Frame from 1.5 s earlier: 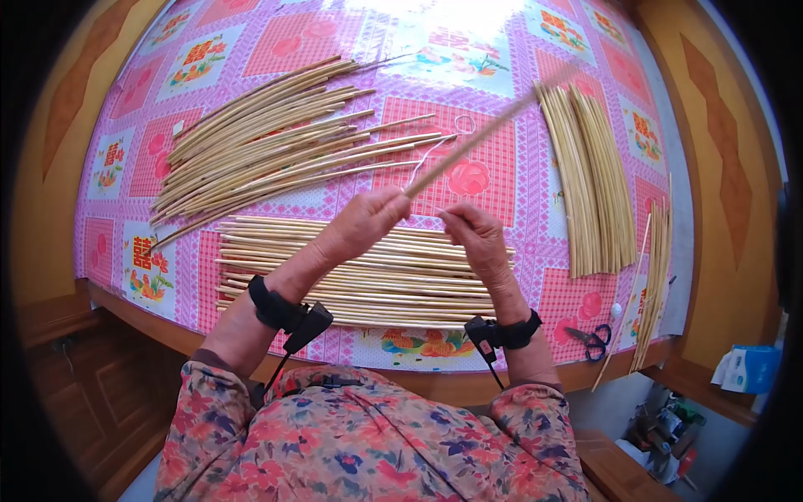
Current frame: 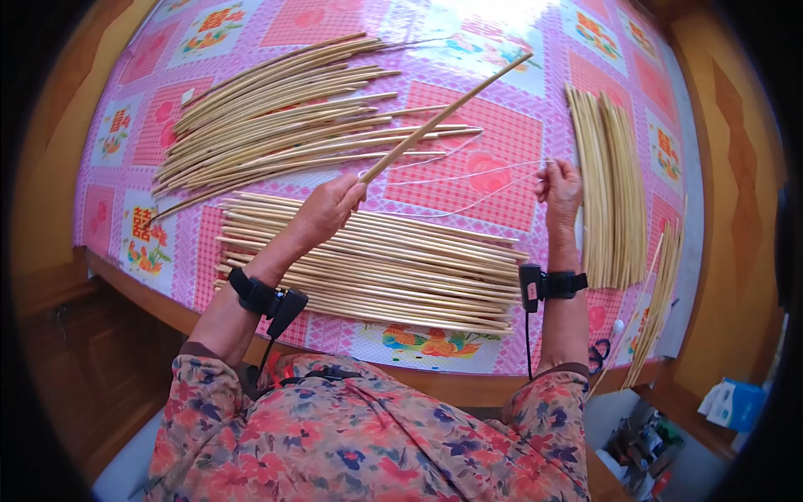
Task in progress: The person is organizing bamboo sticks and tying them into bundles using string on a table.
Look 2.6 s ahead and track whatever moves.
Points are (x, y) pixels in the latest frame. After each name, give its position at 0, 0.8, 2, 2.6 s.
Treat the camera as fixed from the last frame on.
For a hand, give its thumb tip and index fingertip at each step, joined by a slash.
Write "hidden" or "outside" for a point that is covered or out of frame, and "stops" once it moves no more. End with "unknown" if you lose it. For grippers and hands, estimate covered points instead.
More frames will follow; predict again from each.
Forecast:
single bamboo stick: (444, 118) (427, 163) (409, 228) (409, 212)
white string: (467, 177) (353, 230) (375, 179) (401, 164)
left hand: (362, 185)/(354, 199) (321, 207)/(317, 211) (351, 219)/(337, 217) (353, 203)/(342, 203)
right hand: (550, 158)/(545, 159) (377, 262)/(370, 233) (453, 74)/(444, 78) (397, 161)/(396, 147)

